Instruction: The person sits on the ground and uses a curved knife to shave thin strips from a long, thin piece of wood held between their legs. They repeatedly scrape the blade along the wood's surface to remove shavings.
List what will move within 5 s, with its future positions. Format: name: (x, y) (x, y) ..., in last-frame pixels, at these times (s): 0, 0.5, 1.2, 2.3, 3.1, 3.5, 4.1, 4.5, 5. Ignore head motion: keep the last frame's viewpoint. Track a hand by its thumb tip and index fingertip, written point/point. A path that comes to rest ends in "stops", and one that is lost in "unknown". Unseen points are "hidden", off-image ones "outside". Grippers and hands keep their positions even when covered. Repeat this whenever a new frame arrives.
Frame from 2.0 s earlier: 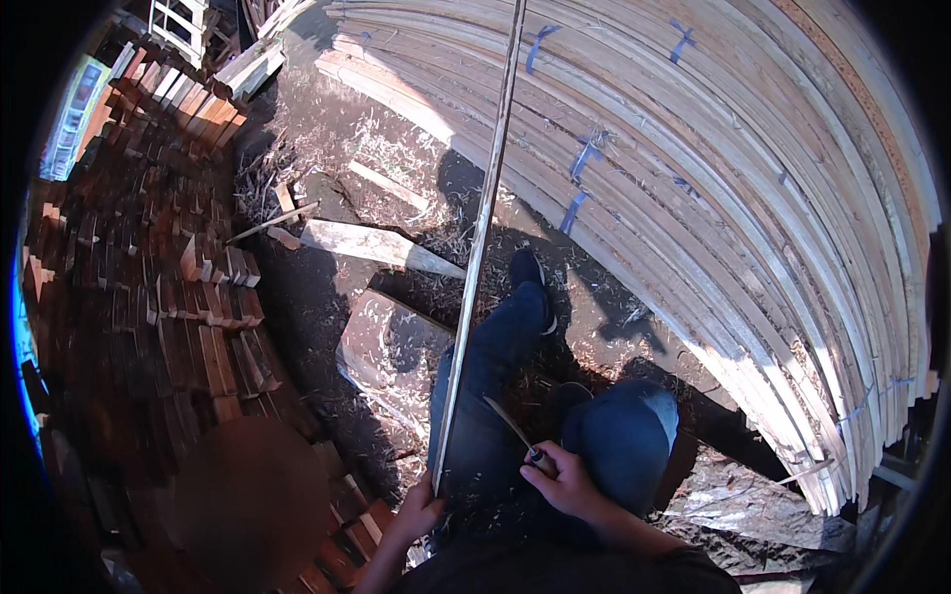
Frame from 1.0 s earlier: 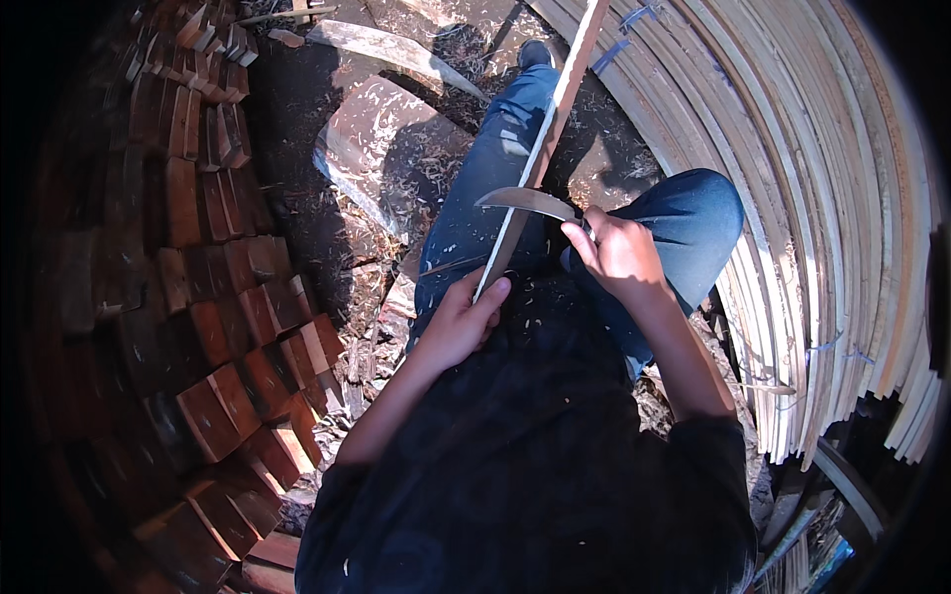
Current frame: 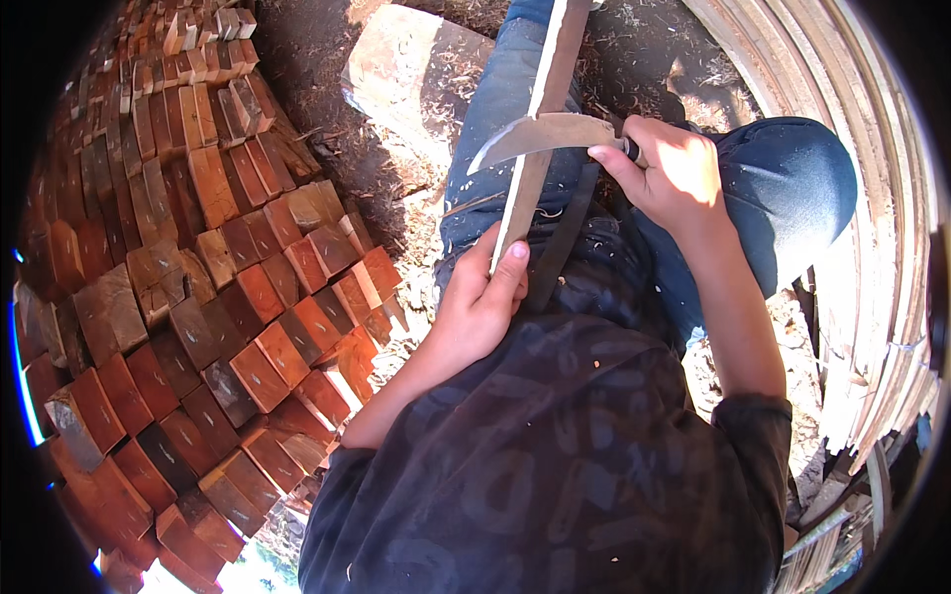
long thin wooden strip: (559, 62) (560, 47) (563, 52) (553, 75) (558, 72) (556, 76) (561, 86) (549, 96) (552, 77)
curved knife with wooden handle: (580, 131) (582, 123) (568, 131) (607, 45) (550, 132) (570, 41) (546, 176) (595, 96) (665, 82)
left hand: (521, 240)/(526, 258) (531, 239)/(530, 262) (527, 255)/(531, 270) (512, 253)/(514, 276) (513, 243)/(518, 265) (509, 245)/(515, 267) (537, 269)/(526, 256) (540, 278)/(522, 254) (493, 237)/(513, 263)
right hand: (589, 153)/(644, 158) (590, 140)/(644, 141) (582, 148)/(640, 150) (611, 81)/(665, 101) (559, 138)/(624, 137) (584, 68)/(641, 80) (577, 196)/(595, 176) (635, 150)/(620, 119) (675, 137)/(649, 117)

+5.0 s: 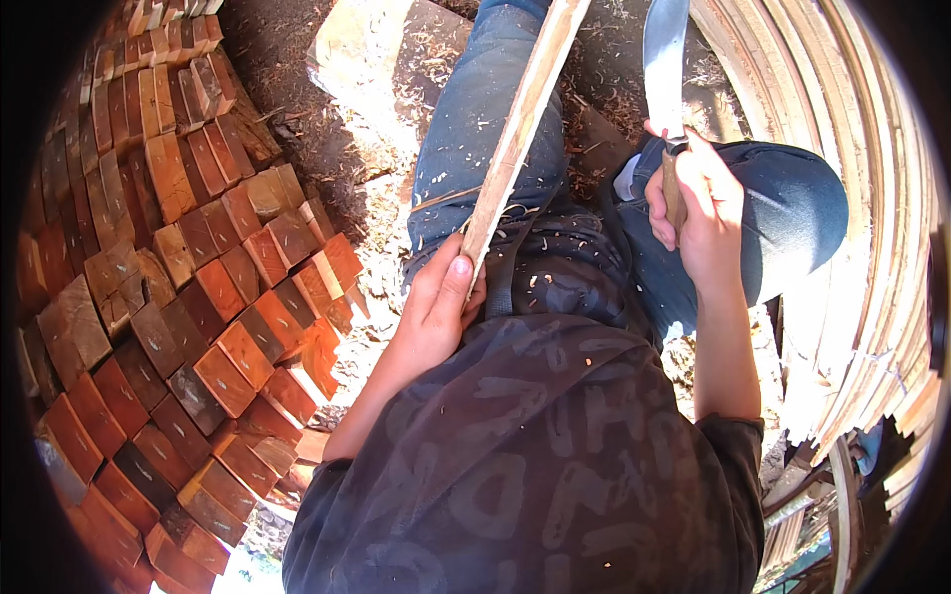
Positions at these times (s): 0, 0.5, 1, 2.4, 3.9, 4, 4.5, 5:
long thin wooden strip: (541, 77) (544, 79) (548, 80) (550, 79) (527, 74) (521, 71) (533, 64) (532, 52)
curved knife with wooden handle: (666, 97) (553, 166) (552, 188) (633, 29) (602, 15) (581, 25) (613, 13) outside
left hand: (467, 251)/(485, 274) (469, 248)/(485, 245) (480, 256)/(496, 261) (480, 248)/(494, 245) (462, 240)/(475, 238) (460, 240)/(473, 242) (460, 252)/(472, 249) (471, 257)/(468, 259)
right hand: (669, 158)/(642, 130) (576, 207)/(594, 185) (574, 211)/(609, 204) (655, 60)/(687, 78) (613, 49)/(664, 67) (594, 75)/(651, 85) (617, 47)/(667, 59) (675, 26)/(699, 48)

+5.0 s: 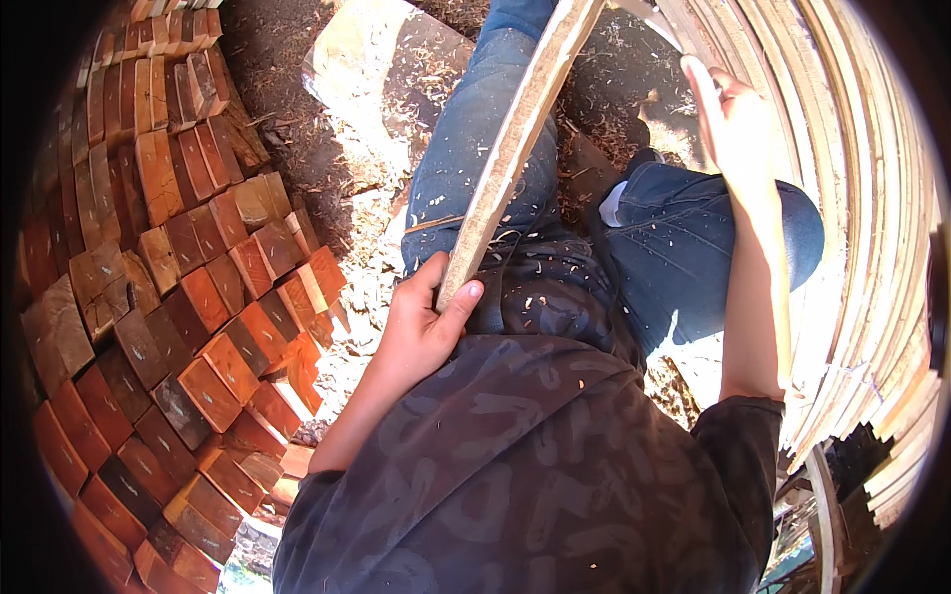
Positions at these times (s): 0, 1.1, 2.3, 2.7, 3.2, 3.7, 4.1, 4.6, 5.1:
long thin wooden strip: (541, 86) (535, 91) (539, 94) (544, 98) (551, 69) (553, 53) (556, 40) (545, 34) outside
curved knife with wooden handle: (657, 22) (538, 176) (557, 144) (814, 66) (546, 136) (596, 78) (528, 133) (564, 70) (640, 42)
left hand: (472, 283)/(467, 284) (481, 275)/(476, 299) (488, 279)/(481, 311) (472, 303)/(466, 334) (479, 281)/(472, 314) (480, 278)/(470, 313) (483, 278)/(475, 315) (473, 271)/(467, 310) (444, 272)/(434, 308)
right hand: (679, 70)/(696, 89) (546, 201)/(611, 211) (556, 182)/(617, 180) (767, 81)/(766, 117) (558, 159)/(616, 165) (608, 98)/(659, 106) (573, 150)/(629, 150) (577, 109)/(633, 118) (654, 72)/(669, 102)

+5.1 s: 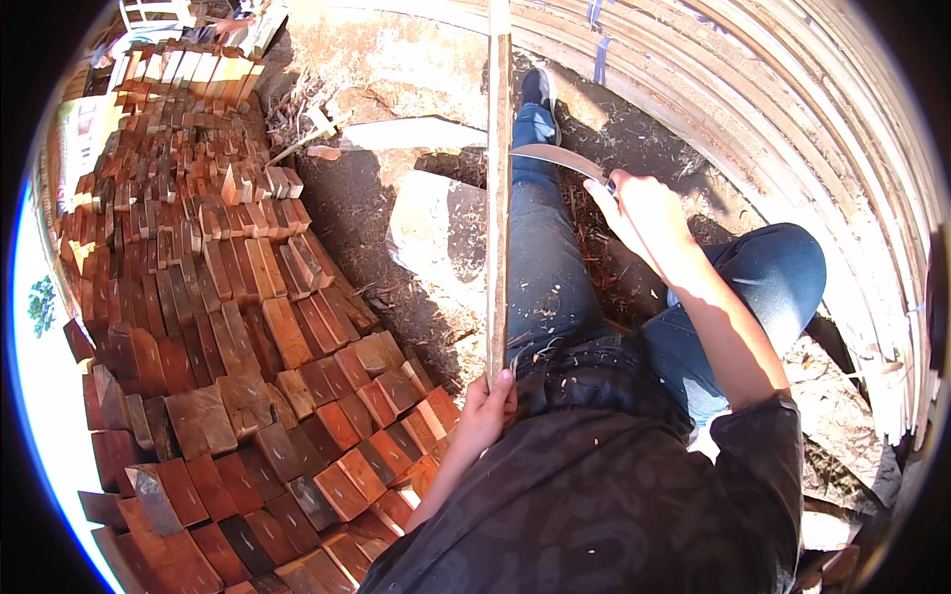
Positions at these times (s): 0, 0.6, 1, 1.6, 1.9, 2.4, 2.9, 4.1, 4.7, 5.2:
long thin wooden strip: (499, 166) (499, 119) (497, 91) (503, 141) (515, 153) (509, 144) (514, 199) (536, 222) (523, 218) (527, 217)
curved knife with wooden handle: (580, 163) (517, 186) (508, 244) (523, 218) (547, 95) (534, 179) (539, 158) (548, 158) (543, 171) (545, 163)
left hand: (509, 373)/(509, 400) (495, 364)/(501, 393) (491, 374)/(504, 403) (504, 389)/(514, 417) (519, 393)/(530, 418) (517, 385)/(515, 390) (522, 364)/(517, 374) (522, 357)/(518, 366) (518, 340)/(515, 344) (520, 336)/(517, 341)
right hand: (595, 182)/(624, 192) (565, 217)/(557, 187) (550, 232)/(561, 211) (562, 221)/(593, 204) (582, 112)/(615, 114) (564, 182)/(583, 154) (583, 182)/(578, 180) (583, 193)/(572, 170) (580, 204)/(569, 183) (580, 200)/(570, 178)

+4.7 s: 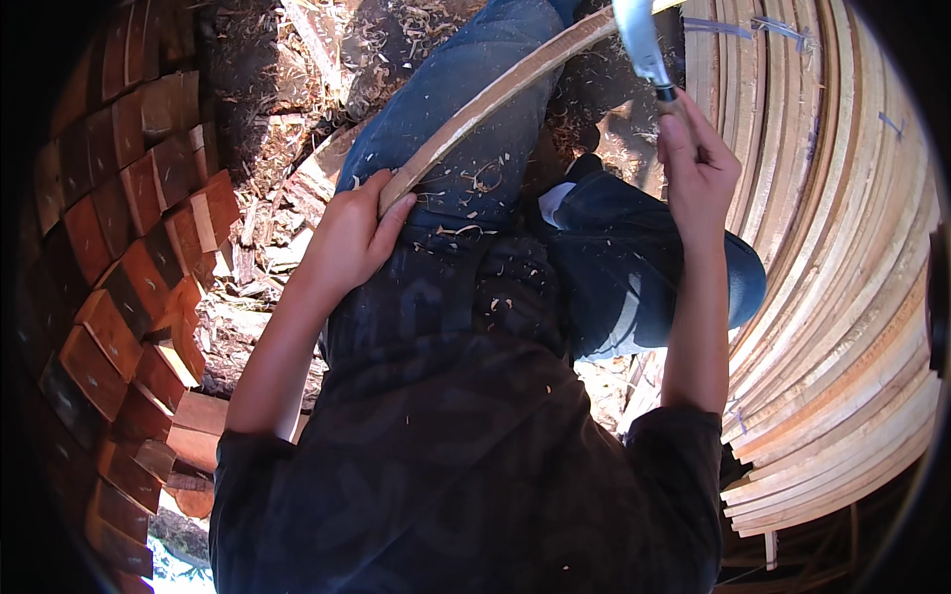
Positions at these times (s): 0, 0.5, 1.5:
curved knife with wooden handle: (649, 59) (659, 55) (614, 76)
right hand: (649, 134)/(655, 99) (651, 129)/(659, 95) (636, 148)/(639, 111)

